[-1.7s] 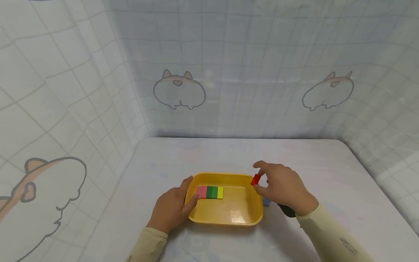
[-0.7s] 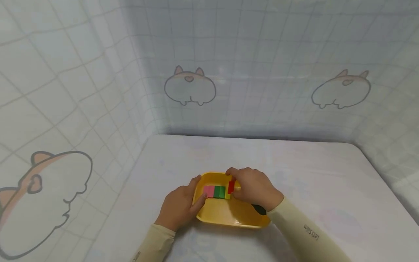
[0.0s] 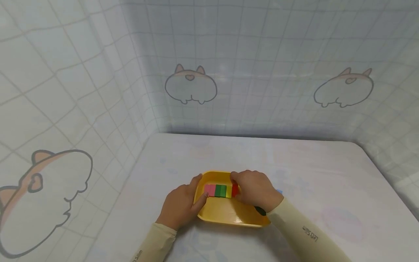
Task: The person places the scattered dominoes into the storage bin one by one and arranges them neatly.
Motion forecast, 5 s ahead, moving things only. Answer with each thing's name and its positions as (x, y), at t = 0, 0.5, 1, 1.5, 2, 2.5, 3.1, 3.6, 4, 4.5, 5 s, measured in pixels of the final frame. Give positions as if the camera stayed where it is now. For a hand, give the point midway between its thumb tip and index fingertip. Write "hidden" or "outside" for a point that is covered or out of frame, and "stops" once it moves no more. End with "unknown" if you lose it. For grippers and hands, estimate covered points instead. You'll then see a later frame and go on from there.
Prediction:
right hand: (230, 191) (230, 191) (230, 190) (229, 189) (229, 190) (237, 186) (267, 175) (280, 186) (280, 191) stops

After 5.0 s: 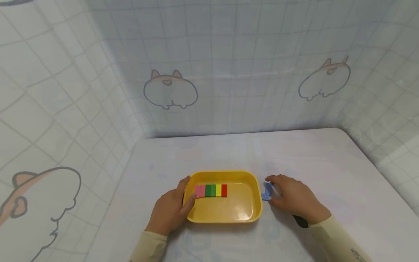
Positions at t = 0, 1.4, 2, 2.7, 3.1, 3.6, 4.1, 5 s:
blue domino: (268, 188) (268, 189) (268, 189) (270, 189) (272, 187) (273, 187) (273, 185) (268, 178)
right hand: (264, 192) (264, 191) (265, 191) (266, 190) (267, 189) (269, 187) (269, 186) (264, 179)

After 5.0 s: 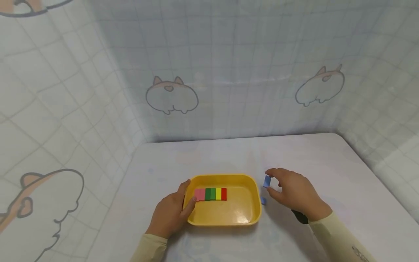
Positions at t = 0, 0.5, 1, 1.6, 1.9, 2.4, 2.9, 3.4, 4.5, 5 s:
blue domino: (267, 181) (257, 175) (234, 175) (219, 187) (222, 192) (228, 193) stops
right hand: (262, 183) (252, 178) (230, 177) (214, 189) (216, 193) (221, 193) (223, 194) (222, 194) (237, 179) (257, 183)

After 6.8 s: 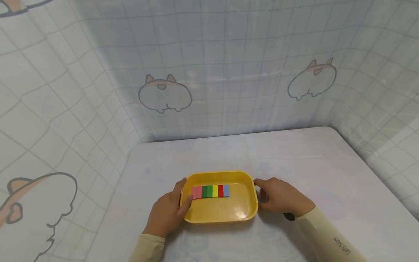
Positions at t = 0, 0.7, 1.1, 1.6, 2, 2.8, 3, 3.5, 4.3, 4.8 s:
blue domino: (259, 198) (259, 201) (260, 202) (259, 202) (259, 201) (263, 191) (264, 187) (266, 178) (233, 168) (215, 176)
right hand: (251, 199) (245, 194) (244, 194) (246, 195) (248, 194) (256, 185) (257, 182) (258, 174) (225, 164) (207, 176)

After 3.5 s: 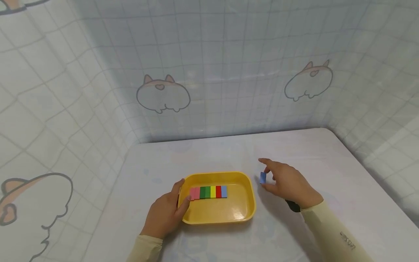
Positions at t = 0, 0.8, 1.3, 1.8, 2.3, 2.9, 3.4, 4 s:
blue domino: (263, 178) (232, 167) (213, 176) (217, 181) (222, 184) (227, 191) stops
right hand: (256, 174) (224, 164) (206, 176) (209, 182) (219, 187) (223, 191) (223, 192) (219, 193)

